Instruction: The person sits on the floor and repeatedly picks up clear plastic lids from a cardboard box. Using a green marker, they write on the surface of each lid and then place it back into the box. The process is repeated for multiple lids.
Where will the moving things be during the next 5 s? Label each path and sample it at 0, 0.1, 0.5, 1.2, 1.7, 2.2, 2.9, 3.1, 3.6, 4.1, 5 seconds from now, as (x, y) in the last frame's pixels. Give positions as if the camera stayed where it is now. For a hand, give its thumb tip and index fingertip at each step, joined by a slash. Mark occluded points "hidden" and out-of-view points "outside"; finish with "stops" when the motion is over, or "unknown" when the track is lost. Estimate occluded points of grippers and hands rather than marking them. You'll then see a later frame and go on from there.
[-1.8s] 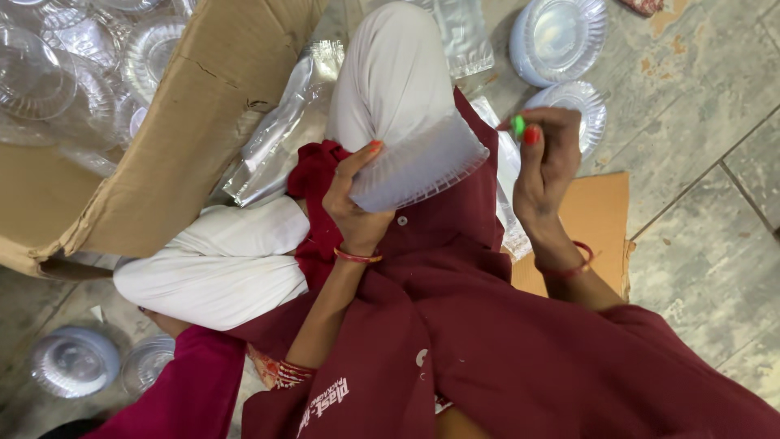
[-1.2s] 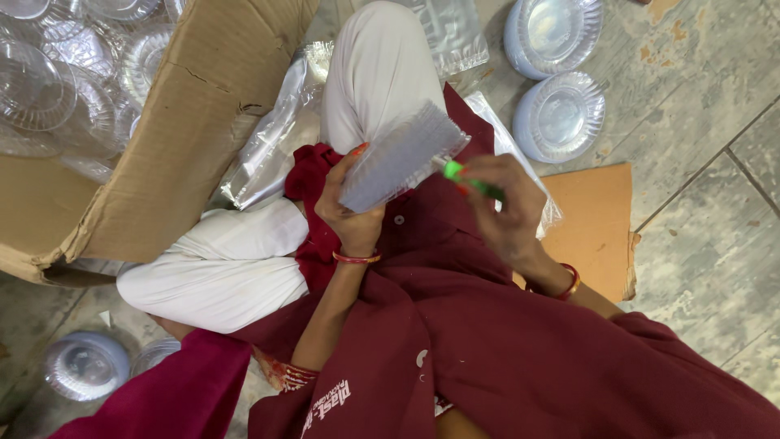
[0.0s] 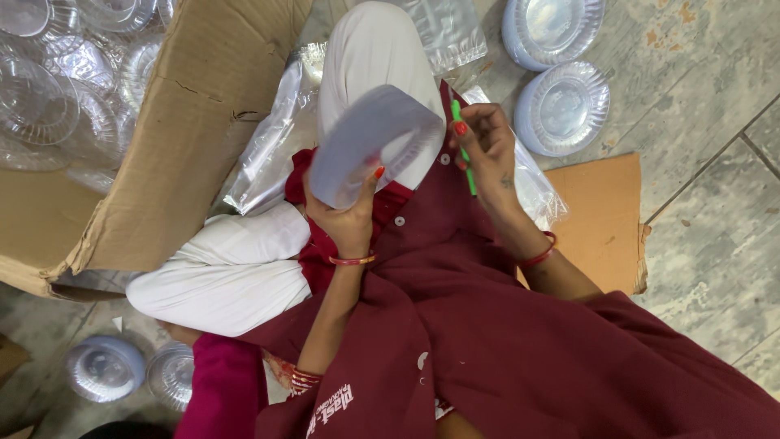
green cutter knife: (463, 146) (473, 137) (443, 81) (441, 117) (403, 86) (250, 134) (177, 191) (152, 184) (150, 194) (133, 197) (119, 285)
thick stack of clear plastic plates: (372, 146) (361, 134) (351, 109) (353, 89) (344, 94) (262, 186) (211, 258) (176, 264) (174, 274) (148, 279) (103, 300)
left hand: (377, 170)/(329, 154) (372, 163)/(311, 143) (343, 132)/(303, 109) (339, 113)/(326, 98) (325, 131)/(340, 121) (265, 212)/(283, 199) (193, 312)/(247, 279) (191, 362)/(193, 342) (230, 317)/(194, 312) (188, 318)/(174, 312) (92, 330)/(70, 317)
right hand: (458, 122)/(464, 113) (469, 114)/(474, 100) (432, 77)/(436, 73) (432, 112)/(431, 113) (385, 81)/(395, 87) (235, 161)/(213, 124) (151, 201)/(171, 203) (129, 194)/(156, 200) (124, 201)/(151, 208) (107, 204)/(127, 186) (128, 276)/(47, 279)

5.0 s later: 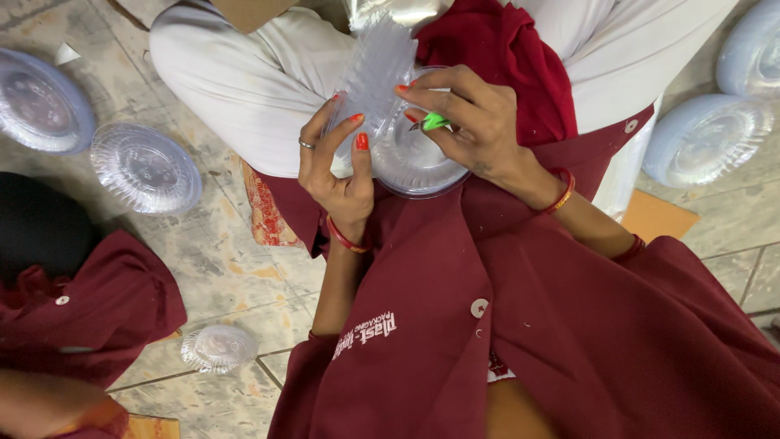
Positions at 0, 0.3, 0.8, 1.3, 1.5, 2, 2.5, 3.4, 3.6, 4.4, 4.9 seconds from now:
green cutter knife: (434, 122) (433, 129) (452, 136) (450, 128) (452, 125) (419, 111) (409, 93) (403, 154) (411, 152) (368, 95) (393, 153)
thick stack of clear plastic plates: (400, 122) (398, 123) (394, 118) (390, 116) (389, 112) (385, 117) (359, 106) (349, 124) (357, 122) (324, 86) (355, 77)
left hand: (360, 135)/(356, 115) (353, 138)/(357, 117) (361, 119)/(340, 110) (326, 103)/(315, 95) (318, 104)/(316, 79) (340, 120)/(329, 99) (360, 93)/(312, 5) (348, 131)/(333, 43) (358, 125)/(355, 75) (313, 30)/(308, 15) (244, 68)/(256, 64)
right hand: (421, 111)/(403, 87) (415, 111)/(406, 100) (417, 135)/(449, 135) (416, 125)/(445, 127) (423, 135)/(429, 120) (386, 127)/(391, 97) (387, 106)/(396, 73) (399, 160)/(412, 131) (385, 159)/(399, 123) (327, 117)/(332, 84) (390, 91)/(396, 50)

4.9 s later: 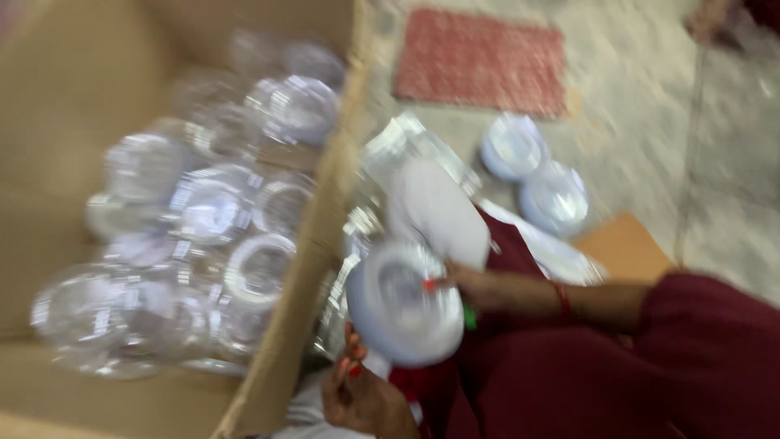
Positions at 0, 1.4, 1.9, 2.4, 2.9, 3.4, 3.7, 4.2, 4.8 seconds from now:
green cutter knife: (468, 317) (657, 112) (532, 82) (362, 41) (346, 39) (350, 33) (349, 27) (349, 27) outside
thick stack of clear plastic plates: (406, 305) (614, 127) hidden hidden hidden hidden hidden hidden hidden
thin stack of clear plastic plates: (262, 268) (262, 268) (262, 268) (262, 268) (262, 268) (297, 237) (298, 244) (303, 247) (241, 158)
left hand: (355, 355)/(358, 350) (448, 239)/(444, 227) (403, 240)/(384, 211) (258, 149)/(235, 145) (280, 182)/(249, 171) (290, 176)/(275, 173) (280, 194)/(233, 164) (296, 190)/(267, 181) (232, 97)/(215, 66)
right hand: (429, 288)/(410, 272) (629, 102)/(639, 108) unknown

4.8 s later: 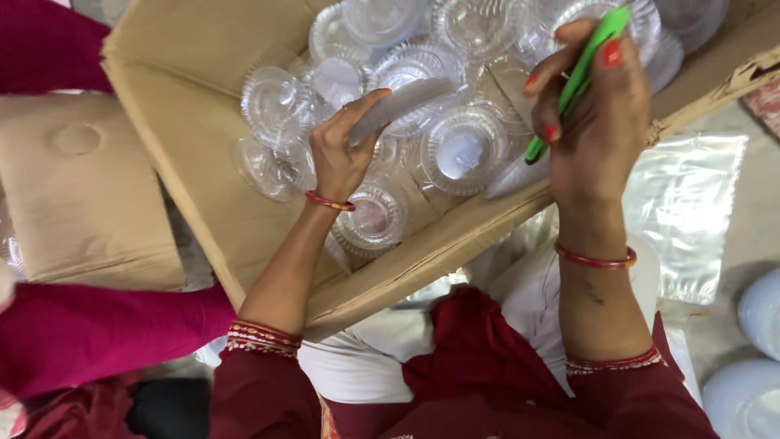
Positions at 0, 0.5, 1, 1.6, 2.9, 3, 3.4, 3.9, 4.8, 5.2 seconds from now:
green cutter knife: (580, 76) (536, 226) (530, 364) (503, 405) (509, 389) (511, 389) (507, 391) (498, 397) (563, 398) outside
thin stack of clear plastic plates: (402, 107) (397, 219) (442, 419) (424, 418) (418, 415) (419, 416) (414, 416) (406, 420) (524, 373) (490, 414)
single clear plastic plate: hidden hidden hidden hidden hidden hidden hidden hidden (352, 425) outside
left hand: (383, 121)/(383, 88) (364, 242)/(318, 195) outside/(382, 403) outside/(335, 421) outside/(339, 429) outside/(340, 428) outside/(345, 421) outside/(339, 425) outside/(310, 414) outside/(327, 401)
right hand: (621, 50)/(565, 52) (449, 240)/(486, 172) (489, 355)/(499, 340) (465, 416)/(478, 374) (474, 402)/(485, 365) (474, 400)/(485, 365) (470, 402)/(481, 367) (462, 402)/(471, 374) (557, 385)/(559, 360) (540, 429)/(559, 396)

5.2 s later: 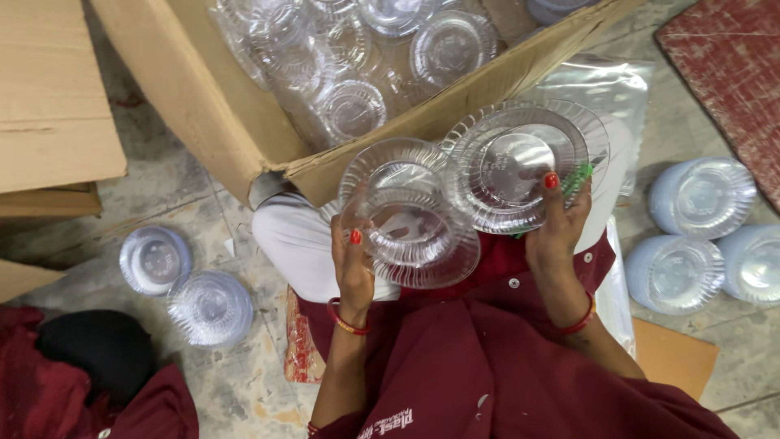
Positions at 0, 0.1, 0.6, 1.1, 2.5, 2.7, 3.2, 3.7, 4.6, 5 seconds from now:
green cutter knife: (570, 185) (587, 185) (567, 179) (479, 261) (473, 223) (491, 210) (696, 168) (736, 70) (395, 167) (457, 140)
thin stack of clear plastic plates: (518, 167) (531, 162) (490, 182) (463, 199) (414, 266) (414, 266) (410, 253) (431, 245) (395, 228) (395, 228)
single clear plastic plate: (417, 239) (411, 242) (449, 267) (413, 280) (393, 215) (426, 222) (715, 125) hidden hidden hidden
left hand: (355, 229)/(358, 204) (353, 234)/(355, 200) (389, 243)/(396, 224) (353, 248)/(357, 222) (370, 230)/(345, 196) (400, 226)/(384, 194) (410, 229)/(392, 192) (423, 214)/(406, 191) outside (247, 431)/outside
right hand: (553, 177)/(563, 160) (565, 177)/(579, 161) (536, 182)/(557, 154) (478, 204)/(464, 197) (485, 188)/(444, 187) (479, 214)/(470, 198) (746, 119)/(740, 119) (700, 61)/(749, 19) (373, 181)/(379, 166) (432, 155)/(433, 139)

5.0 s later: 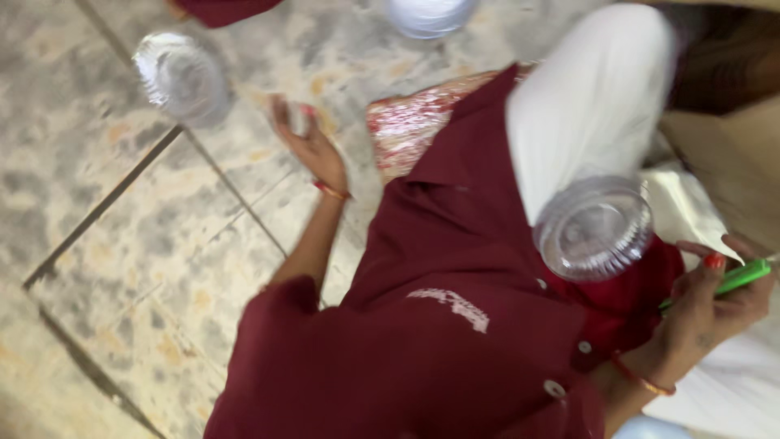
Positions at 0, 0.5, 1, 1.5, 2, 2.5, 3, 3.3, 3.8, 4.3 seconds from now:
green cutter knife: (731, 282) (668, 262) (671, 243) hidden hidden hidden hidden (674, 283) (732, 366) outside
thin stack of clear plastic plates: (594, 228) (603, 250) (598, 252) (660, 302) (678, 335) (698, 330) (688, 315) (673, 294) (697, 315) (741, 341)
left hand: (301, 107)/(266, 95) (573, 249)/(595, 194) (586, 237)/(608, 199) (630, 361)/(751, 293) (636, 388)/outside (641, 368)/outside (630, 348)/(778, 283) (649, 284)/(738, 241) (632, 250)/(643, 245) (655, 281)/(656, 273)
right hand: (704, 254)/(719, 246) (664, 251)/(694, 239) (637, 234)/(669, 218) (655, 250)/(633, 228) (657, 270)/(631, 245) (677, 273)/(647, 249) (681, 276)/(649, 253) (681, 278)/(650, 257) (736, 345)/(720, 332) outside

